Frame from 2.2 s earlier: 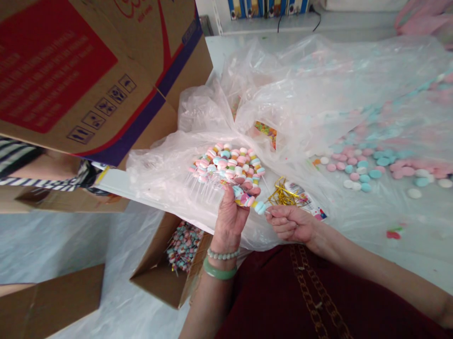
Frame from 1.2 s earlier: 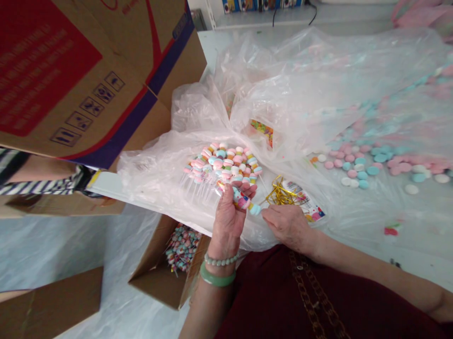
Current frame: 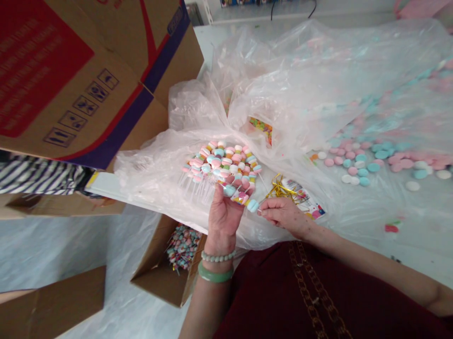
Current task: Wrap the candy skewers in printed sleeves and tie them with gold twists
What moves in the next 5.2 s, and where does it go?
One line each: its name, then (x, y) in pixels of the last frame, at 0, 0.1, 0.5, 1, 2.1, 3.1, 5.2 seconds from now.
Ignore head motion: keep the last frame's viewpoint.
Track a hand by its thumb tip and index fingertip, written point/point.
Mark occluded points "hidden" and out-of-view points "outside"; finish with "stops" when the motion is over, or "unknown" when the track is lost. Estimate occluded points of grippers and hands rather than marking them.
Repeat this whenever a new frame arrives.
left hand: (222, 180)/(233, 180) (223, 179)/(232, 180) (228, 179)/(236, 182) (222, 178)/(233, 179) (229, 183)/(233, 175) (234, 189)/(241, 187) unknown

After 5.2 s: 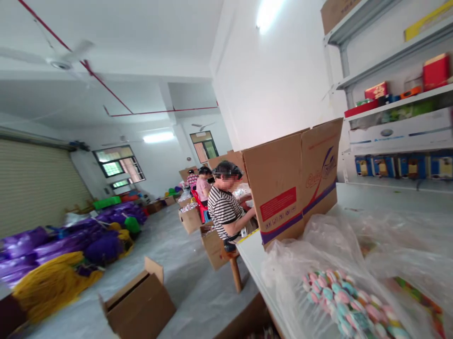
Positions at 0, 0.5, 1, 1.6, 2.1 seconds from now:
pastel marshmallow candy skewer: hidden hidden outside outside (396, 337)
clear printed candy sleeve: hidden hidden outside outside (396, 337)

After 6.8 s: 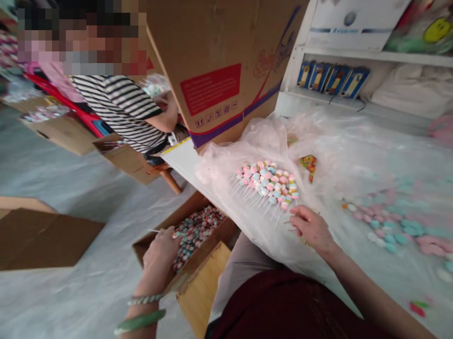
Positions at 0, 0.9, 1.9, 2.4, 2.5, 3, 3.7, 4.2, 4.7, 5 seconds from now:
pastel marshmallow candy skewer: hidden (291, 184) (291, 184) (291, 184) (291, 184) (291, 184) (291, 184) (291, 184) (297, 187) (303, 189)
clear printed candy sleeve: hidden hidden hidden hidden hidden (335, 229) (307, 226) (282, 213) (282, 210) (280, 207)
stack of printed sleeves: (330, 239) (335, 236) (328, 226) (329, 223) (337, 226) (342, 229) (350, 217) stops
left hand: (183, 232)/(180, 233) (296, 234)/(295, 239) (312, 233)/(318, 232) (313, 234)/(323, 233) (314, 234)/(322, 233) (327, 243)/(330, 240) (317, 219)/(316, 220) (283, 204)/(278, 209) (282, 198)/(281, 203) (277, 196)/(276, 197)
right hand: (291, 216)/(287, 214) (338, 226)/(332, 230) (353, 236)/(345, 235) (339, 233)/(337, 236) (345, 235)/(343, 237) (350, 233)/(344, 240) (313, 224)/(316, 236) (299, 200)/(296, 201) (305, 204)/(303, 205) (311, 211)/(310, 212)

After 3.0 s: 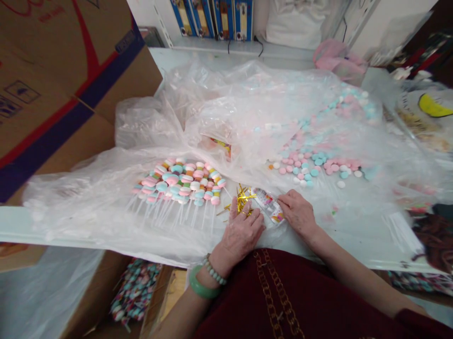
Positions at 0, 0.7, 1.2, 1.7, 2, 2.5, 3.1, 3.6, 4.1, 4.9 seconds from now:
pastel marshmallow candy skewer: (216, 176) (216, 176) (216, 176) (218, 181) (220, 184) (221, 216) (219, 217) (217, 223) (216, 219) (208, 216)
clear printed candy sleeve: (268, 204) (234, 227) (202, 230) (200, 227) (201, 221) (180, 218) (182, 218) (187, 221) (194, 214) (191, 214)
stack of printed sleeves: (269, 206) (256, 212) stops
left hand: (262, 226)/(265, 219) (238, 217)/(242, 215) (197, 220)/(200, 225) (191, 215)/(198, 218) (192, 210)/(192, 212) (169, 214)/(169, 209) (172, 215)/(167, 215) (187, 212)/(190, 214) (196, 210)/(199, 205) (191, 208)/(200, 205)
right hand: (280, 201)/(279, 207) (239, 221)/(247, 230) (226, 194)/(225, 195) (227, 201)/(229, 200) (231, 210)/(233, 209) (243, 225)/(244, 231) (242, 226)/(241, 233) (236, 235)/(240, 238) (230, 234)/(236, 238) (228, 230)/(229, 236)

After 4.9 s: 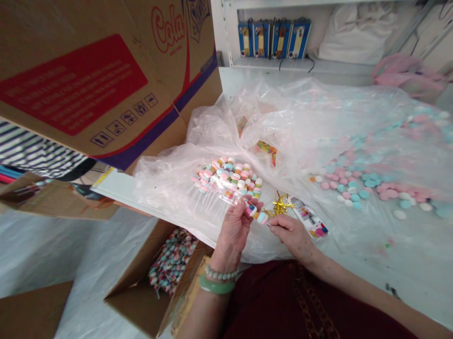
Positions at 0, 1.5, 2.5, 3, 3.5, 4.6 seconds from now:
pastel marshmallow candy skewer: (253, 211) (247, 213) (249, 208) (244, 207) (253, 207) (259, 217)
clear printed candy sleeve: (243, 204) (243, 210) (249, 208) (244, 207) (253, 207) (259, 216)
left hand: (244, 199)/(250, 199) (240, 195)/(242, 196) (248, 198)/(254, 196) (241, 195)/(241, 192) (262, 207)/(258, 200) (281, 233)/(288, 233)
right hand: (271, 228)/(270, 234) (265, 225)/(255, 220) (259, 227)/(263, 231) (266, 228)/(268, 232) (268, 224)/(263, 209) (285, 240)/(273, 235)

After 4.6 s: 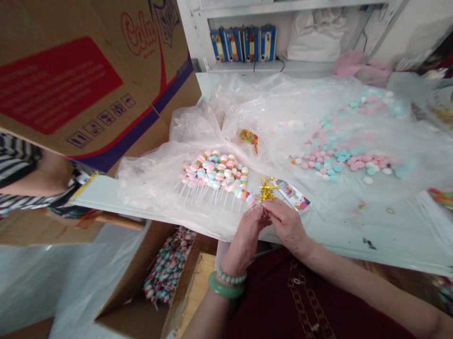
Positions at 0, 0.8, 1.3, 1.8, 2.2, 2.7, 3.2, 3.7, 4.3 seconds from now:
pastel marshmallow candy skewer: (243, 195) (251, 230) (273, 209) (235, 198) (232, 206) (264, 176) (264, 183) (271, 186) (269, 189)
clear printed candy sleeve: (243, 195) (251, 230) (273, 209) (235, 198) (232, 206) (264, 176) (264, 183) (271, 186) (269, 189)
gold twist tie: hidden hidden hidden hidden hidden (273, 190) (279, 202) (280, 203) (277, 210)
left hand: (264, 205)/(271, 205) (280, 222)/(284, 221) (280, 229)/(283, 246) (234, 214)/(236, 222) (232, 220)/(235, 227) (268, 193)/(270, 199) (268, 198)/(267, 202) (274, 202)/(274, 206) (272, 205)/(271, 212)
right hand: (269, 212)/(258, 209) (275, 232)/(276, 242) (277, 226)/(272, 214) (256, 188)/(251, 191) (260, 189)/(260, 193) (279, 187)/(273, 192) (286, 202)/(279, 205) (288, 204)/(280, 206) (284, 213)/(284, 215)

